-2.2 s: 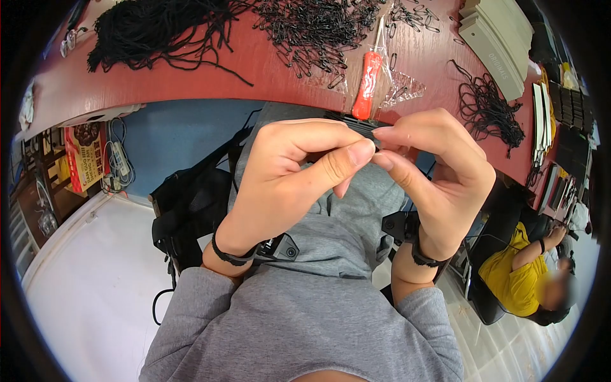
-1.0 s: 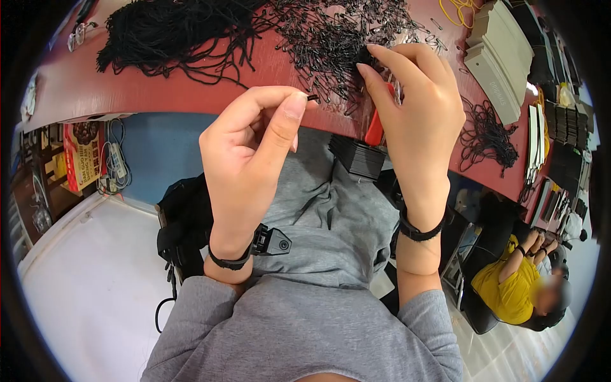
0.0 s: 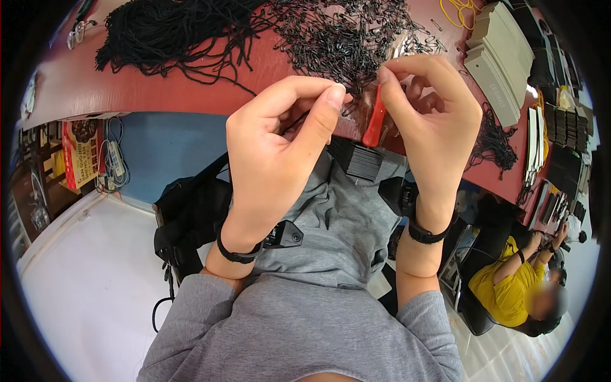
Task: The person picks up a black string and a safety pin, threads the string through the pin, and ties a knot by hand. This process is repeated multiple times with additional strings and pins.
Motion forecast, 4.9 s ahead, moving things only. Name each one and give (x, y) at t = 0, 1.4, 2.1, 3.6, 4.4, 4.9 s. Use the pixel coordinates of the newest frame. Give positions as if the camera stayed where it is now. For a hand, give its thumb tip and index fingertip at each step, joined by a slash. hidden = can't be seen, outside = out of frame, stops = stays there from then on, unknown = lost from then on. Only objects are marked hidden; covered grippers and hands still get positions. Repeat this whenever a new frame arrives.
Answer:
black string: (300, 119) (366, 96) (375, 97) (370, 113) (368, 152) (370, 147)
black safety pin: (376, 73) (383, 103) (379, 104) hidden hidden hidden
left hand: (338, 94)/(339, 89) (352, 98)/(360, 95) (360, 100)/(368, 103) (340, 126)/(344, 133) (362, 162)/(366, 160) (361, 155)/(361, 148)
right hand: (387, 79)/(394, 71) (373, 110)/(396, 103) (369, 111)/(392, 108) (391, 109)/(400, 102) (374, 161)/(383, 147) (376, 147)/(387, 138)

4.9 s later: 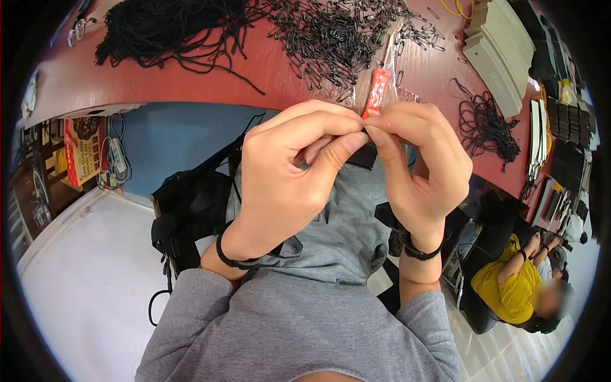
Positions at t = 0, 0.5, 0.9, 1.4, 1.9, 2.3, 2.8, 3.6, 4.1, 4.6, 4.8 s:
black string: (365, 130) (365, 127) (373, 140) (372, 132) (386, 131) (382, 141) (379, 142) (320, 149) (386, 145) (403, 146) (405, 144)
left hand: (355, 139)/(355, 132) (361, 134)/(363, 136) (367, 133)/(373, 132) (362, 128)/(372, 127) (375, 129)/(367, 115) (375, 143)/(369, 132) (370, 137)/(369, 126) (381, 139)/(371, 119) (373, 144)/(366, 133) (383, 155)/(379, 148) (382, 144)/(377, 139)
right hand: (371, 130)/(381, 120) (369, 131)/(379, 122) (378, 129)/(386, 120) (371, 143)/(382, 124) (386, 134)/(397, 124) (389, 137)/(391, 128) (380, 149)/(394, 133) (389, 147)/(401, 135) (400, 153)/(412, 145) (405, 146)/(419, 144) (419, 143)/(425, 141)

